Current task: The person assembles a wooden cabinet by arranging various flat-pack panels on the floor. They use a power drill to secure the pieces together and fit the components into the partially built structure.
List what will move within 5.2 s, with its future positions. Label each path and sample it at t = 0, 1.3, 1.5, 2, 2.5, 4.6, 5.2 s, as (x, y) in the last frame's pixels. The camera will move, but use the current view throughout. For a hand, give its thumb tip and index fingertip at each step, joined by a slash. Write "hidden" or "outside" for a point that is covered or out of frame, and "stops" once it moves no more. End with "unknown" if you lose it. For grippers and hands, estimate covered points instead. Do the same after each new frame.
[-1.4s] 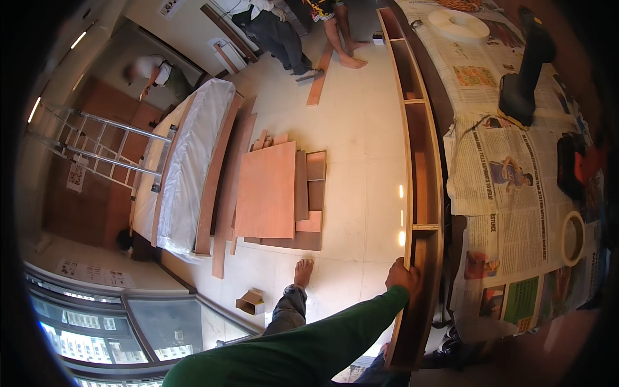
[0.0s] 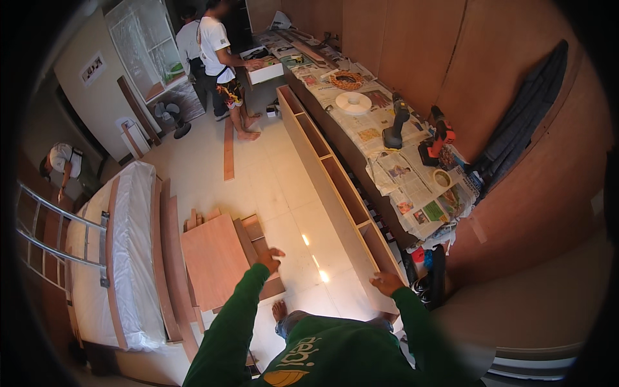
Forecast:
left hand: (279, 260)/(283, 258) (438, 318)/(439, 325) (400, 329)/(417, 332) (342, 289)/(336, 289) (339, 314)/(333, 317) (292, 330)/(293, 321) (277, 311)/(269, 298)
right hand: (370, 282)/(376, 275) (404, 311)/(403, 316) (398, 324)/(399, 329) (410, 313)/(411, 317) (417, 305)/(418, 307) (359, 331)/(364, 334) (344, 286)/(344, 292)

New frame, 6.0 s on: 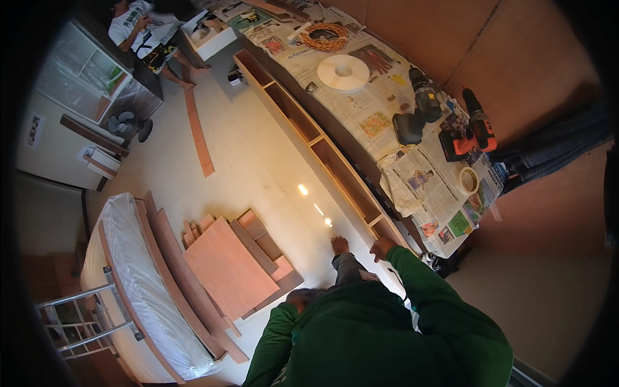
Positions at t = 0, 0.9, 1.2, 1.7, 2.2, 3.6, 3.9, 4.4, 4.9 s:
black cordless drill: (421, 108) (421, 108) (421, 108) (433, 103) (368, 105) (274, 230) (282, 218) (284, 205) (292, 193)
orange and black cordless drill: (472, 133) (472, 133) (472, 133) (482, 137) (485, 139) (282, 167) (290, 183) (298, 189) (307, 187)
left hand: (312, 306)/(313, 299) (304, 221)/(304, 222) (392, 139)/(382, 116) (451, 115)/(430, 105) (381, 110)/(373, 97) (286, 225)/(282, 229) (295, 217)/(289, 221) (296, 206)/(288, 209) (307, 192)/(298, 193)
right hand: (374, 256)/(373, 254) (444, 192)/(443, 200) (473, 179)/(486, 178) (471, 142)/(477, 140) (471, 135)/(471, 136) (306, 131)/(286, 154) (302, 163)/(296, 184) (304, 188)/(306, 191) (315, 192)/(313, 189)

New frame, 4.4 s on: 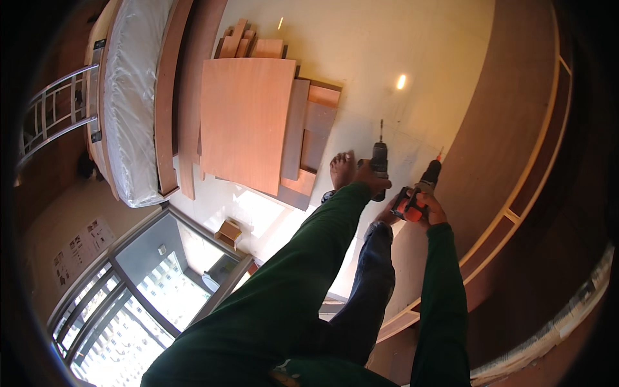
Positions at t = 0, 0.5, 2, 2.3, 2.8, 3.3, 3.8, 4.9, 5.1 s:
black cordless drill: (378, 164) (401, 149) (394, 159) stops
orange and black cordless drill: (417, 195) (423, 176) (425, 183) stops
left hand: (388, 186)/(375, 166) (415, 174)/(405, 152) (292, 328)/(296, 315) (292, 337)/(294, 330) (266, 333)/(267, 327) (223, 317)/(226, 312) (216, 315)/(220, 310) (231, 301)/(235, 294) (239, 225)/(238, 217)
right hand: (421, 192)/(418, 188) (420, 184)/(421, 171) (337, 315)/(359, 308) (336, 323)/(347, 322) (323, 315)/(334, 319) (259, 310)/(273, 317) (251, 318)/(263, 324) (255, 303)/(267, 307) (270, 260)/(280, 261)

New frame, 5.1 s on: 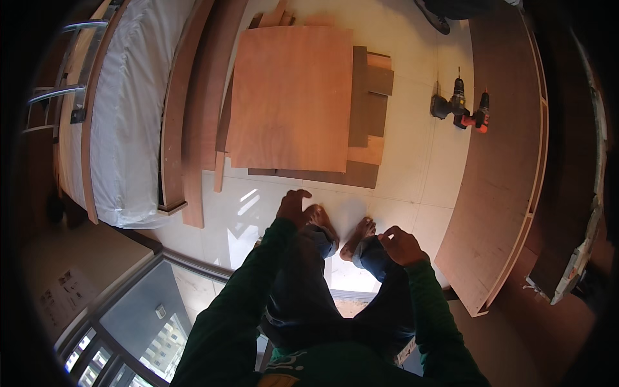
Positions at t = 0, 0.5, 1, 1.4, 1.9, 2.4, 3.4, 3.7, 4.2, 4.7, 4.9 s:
large square plywood panel: (291, 98) (291, 96) (290, 93) (292, 94) (289, 98) (312, 67) outside outside outside stops
left hand: (316, 208)/(310, 198) (289, 128)/(278, 128) (253, 154)/(261, 158) (256, 148)/(266, 146) (246, 141)/(250, 137) (214, 68)/(205, 72) outside outside outside outside outside
right hand: (379, 236)/(386, 237) (350, 158)/(348, 168) (345, 142)/(341, 158) (351, 139)/(348, 154) (368, 142)/(362, 151) (441, 135)/(422, 163) (363, 165)/(367, 163) (367, 171)/(372, 169) (356, 168)/(362, 166) stops

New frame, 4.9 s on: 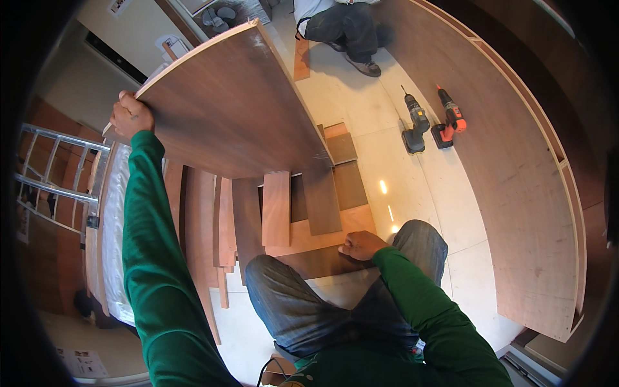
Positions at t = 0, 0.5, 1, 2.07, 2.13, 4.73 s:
large square plywood panel: (236, 110) (234, 114) (233, 111) (226, 122) (222, 125) (451, 176)
left hand: (126, 94)/(134, 93) (122, 102)/(131, 99) (123, 100)/(132, 96) (132, 90)/(137, 91) (133, 89)/(137, 91) (302, 209)/(266, 199)
right hand: (340, 250)/(350, 247) (343, 249)/(352, 245) (344, 249)/(353, 246) (157, 102)/(151, 58) (151, 103)/(146, 62) (504, 108)/(533, 80)

